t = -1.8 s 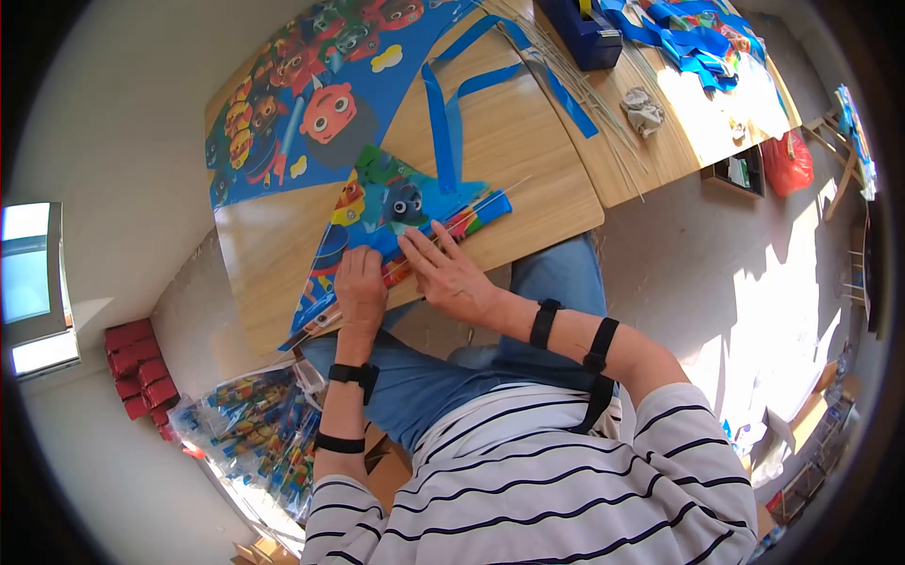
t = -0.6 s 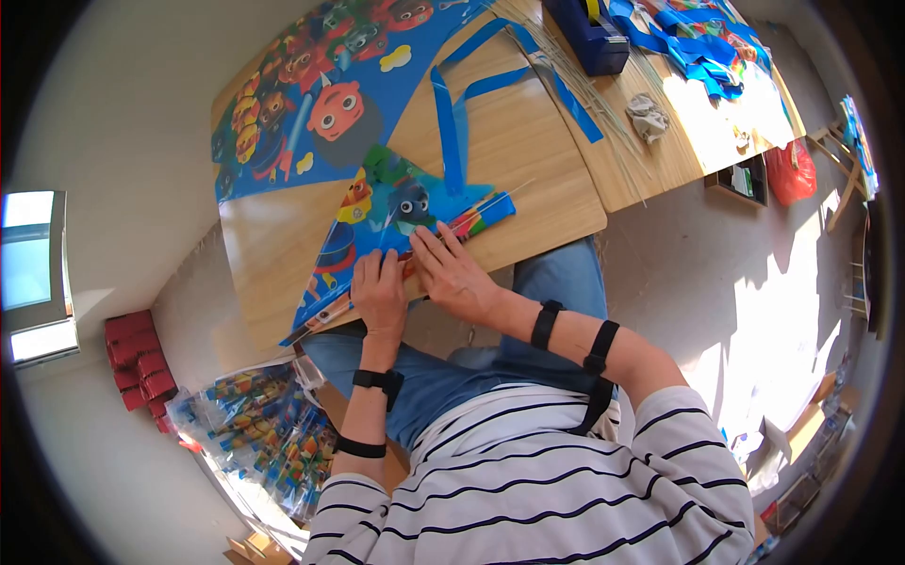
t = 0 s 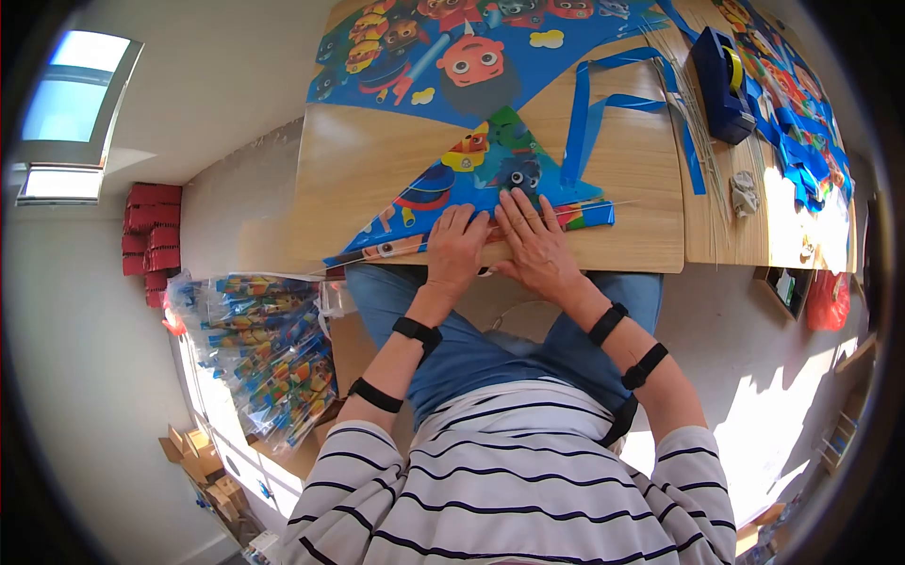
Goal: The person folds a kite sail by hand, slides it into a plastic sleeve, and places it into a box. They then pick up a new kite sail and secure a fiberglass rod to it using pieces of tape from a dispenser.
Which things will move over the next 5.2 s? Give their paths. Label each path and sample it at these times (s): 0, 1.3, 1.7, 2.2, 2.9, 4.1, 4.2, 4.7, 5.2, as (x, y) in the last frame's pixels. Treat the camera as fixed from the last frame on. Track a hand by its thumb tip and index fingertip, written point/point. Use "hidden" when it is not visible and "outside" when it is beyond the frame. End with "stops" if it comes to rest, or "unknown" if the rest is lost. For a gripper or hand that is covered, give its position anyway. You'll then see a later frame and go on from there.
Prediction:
folded blue cartoon kite with tails: (484, 195) (494, 189) (493, 190) (495, 177) (489, 177) (474, 179) stops
left hand: (484, 232)/(481, 211) (474, 133)/(466, 110) (463, 137)/(454, 137) (478, 115)/(469, 114) (521, 151)/(513, 99) (335, 205)/(333, 205) (337, 205)/(336, 206) (344, 208)/(337, 194) (380, 226)/(358, 188)

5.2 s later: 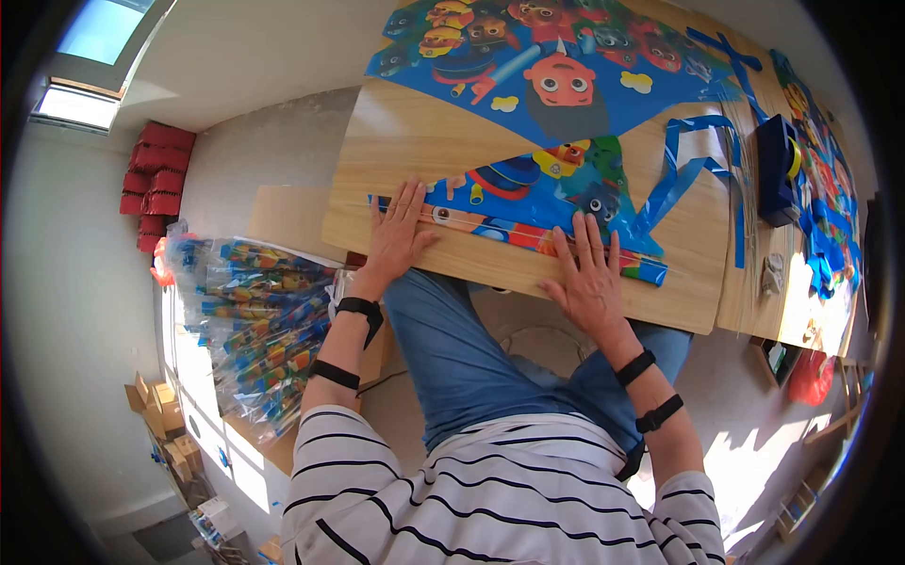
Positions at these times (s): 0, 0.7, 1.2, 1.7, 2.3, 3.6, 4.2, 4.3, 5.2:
folded blue cartoon kite with tails: (544, 208) (567, 208) (564, 205) (560, 209) (559, 208) (556, 210) (565, 205) (565, 204) (556, 204)
left hand: (433, 230)/(417, 183) (558, 274)/(559, 226) (551, 274)/(561, 229) (552, 274)/(561, 228) (555, 273)/(559, 230) (549, 267)/(560, 230) (524, 199)/(523, 178) (532, 203)/(531, 186) (509, 213)/(502, 200)
right hand: (543, 284)/(559, 230) (551, 277)/(571, 228) (677, 191)/(704, 192) (679, 152)/(676, 149) (490, 175)/(500, 160) (544, 263)/(574, 214) stops

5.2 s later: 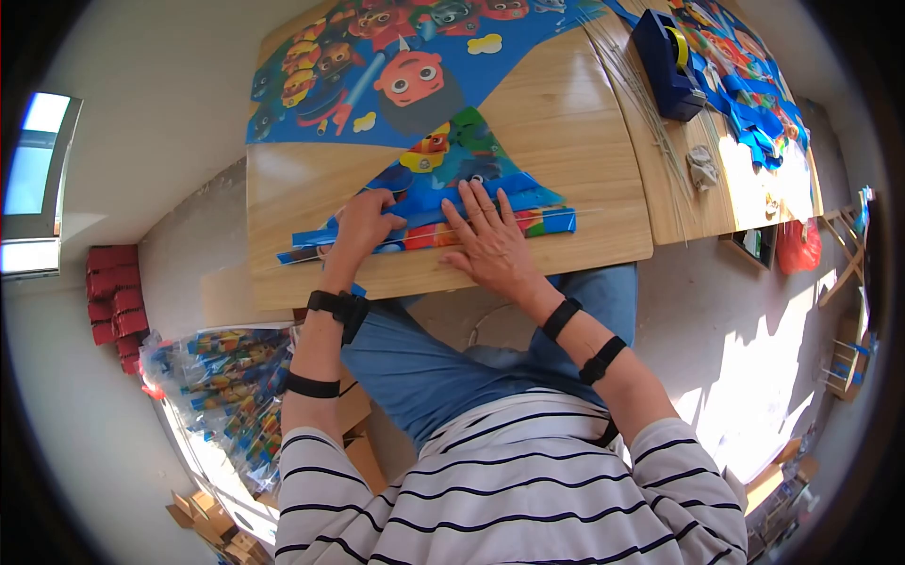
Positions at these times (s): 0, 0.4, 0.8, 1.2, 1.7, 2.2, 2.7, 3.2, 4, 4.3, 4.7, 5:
left hand: (398, 222)/(387, 213) (393, 222)/(386, 216) (385, 219)/(376, 221) (385, 222)/(376, 219) (349, 221)/(341, 222) (326, 220)/(314, 225) (429, 193)/(412, 208) (415, 236)/(420, 211) (435, 229)/(418, 205) (435, 230)/(419, 205) (430, 227)/(415, 204) (435, 232)/(418, 210)

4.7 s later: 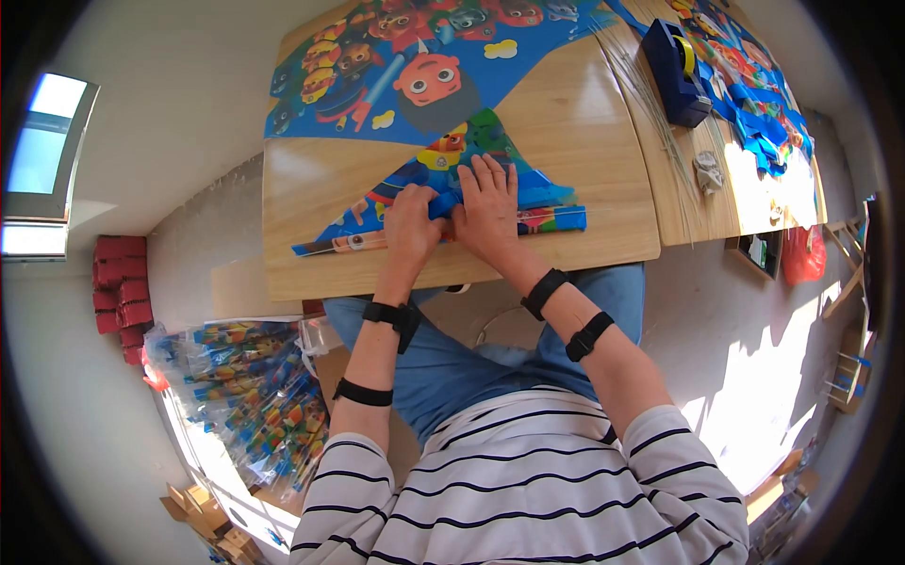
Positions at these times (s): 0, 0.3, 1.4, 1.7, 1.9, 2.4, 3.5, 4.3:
left hand: (444, 222)/(431, 199) (450, 227)/(434, 205) (410, 242)/(406, 222) (407, 243)/(407, 227) (406, 240)/(406, 223) (396, 216)/(401, 208) (400, 208)/(397, 200) (298, 223)/(293, 212)
right hand: (460, 202)/(467, 169) (522, 198)/(532, 177) (472, 244)/(472, 206) (475, 239)/(471, 206) (479, 228)/(475, 209) (474, 209)/(481, 202) (484, 185)/(493, 175) (459, 243)/(452, 190)

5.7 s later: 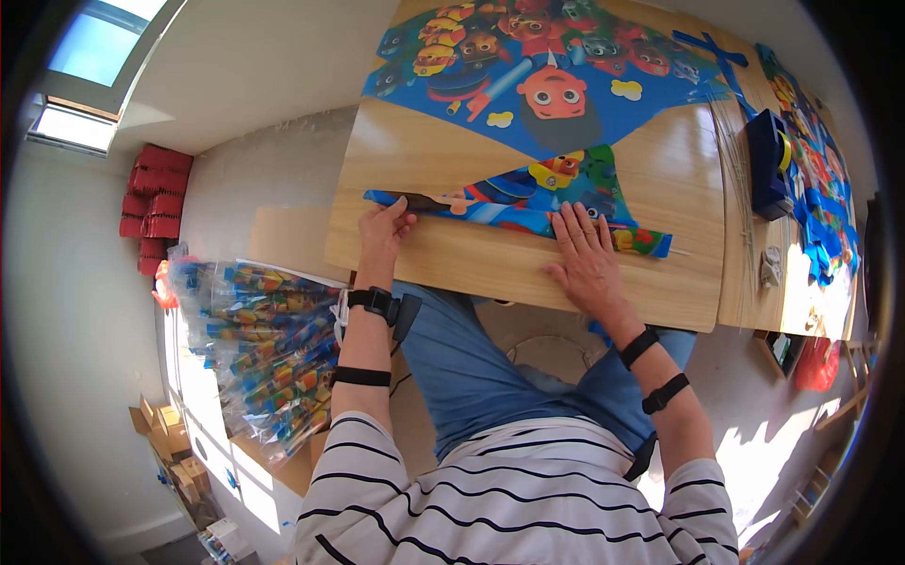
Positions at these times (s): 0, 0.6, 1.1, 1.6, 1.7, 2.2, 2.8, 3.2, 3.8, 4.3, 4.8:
left hand: (403, 197)/(398, 201) (386, 187)/(377, 190) (378, 193)/(368, 193) (483, 250)/(472, 195) (474, 248)/(464, 194) (396, 211)/(388, 180) (417, 196)/(416, 192) (416, 191)/(415, 192) (428, 221)/(434, 201) (406, 207)/(416, 195) (414, 194)/(418, 180)

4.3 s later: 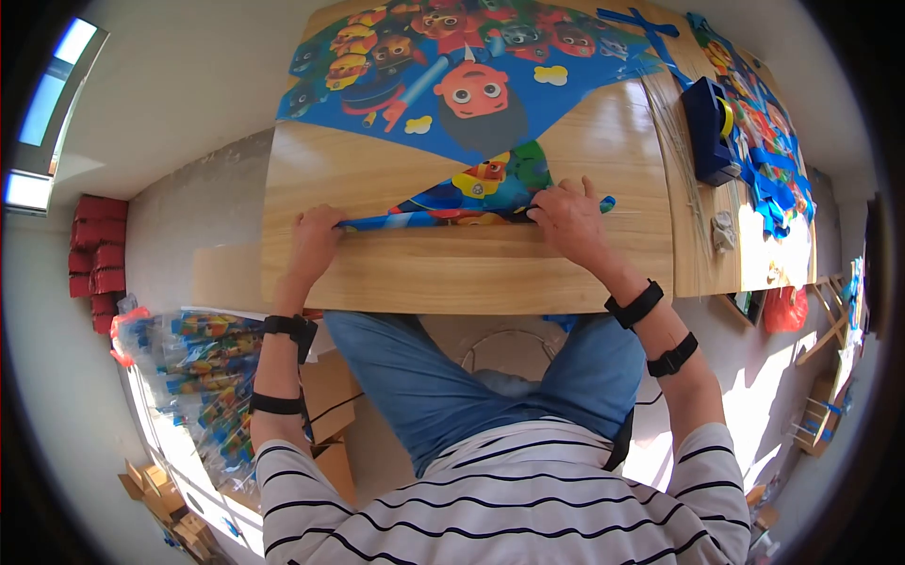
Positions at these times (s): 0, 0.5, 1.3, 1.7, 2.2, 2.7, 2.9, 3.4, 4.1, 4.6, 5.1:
folded blue cartoon kite with tails: (467, 203) (468, 200) (458, 202) (455, 203) (467, 239) (476, 262) (477, 251) (472, 248) (490, 246) stops
left hand: (333, 234)/(341, 220) (339, 219)/(340, 204) (437, 243)/(437, 202) (352, 245)/(325, 205) (442, 270)/(443, 238) (446, 280)/(451, 262) (441, 260)/(443, 250) (507, 281)/(516, 244) (511, 287)/(519, 239) (512, 287)/(520, 234) (519, 287)/(519, 229)
right hand: (536, 214)/(539, 206) (533, 193)/(547, 186) (498, 243)/(500, 195) (498, 242)/(501, 194) (506, 270)/(503, 234) (530, 274)/(531, 254) (542, 249)/(554, 235) (533, 232)/(554, 217) (598, 228)/(601, 215) (584, 215)/(587, 213) (584, 214)/(581, 212)

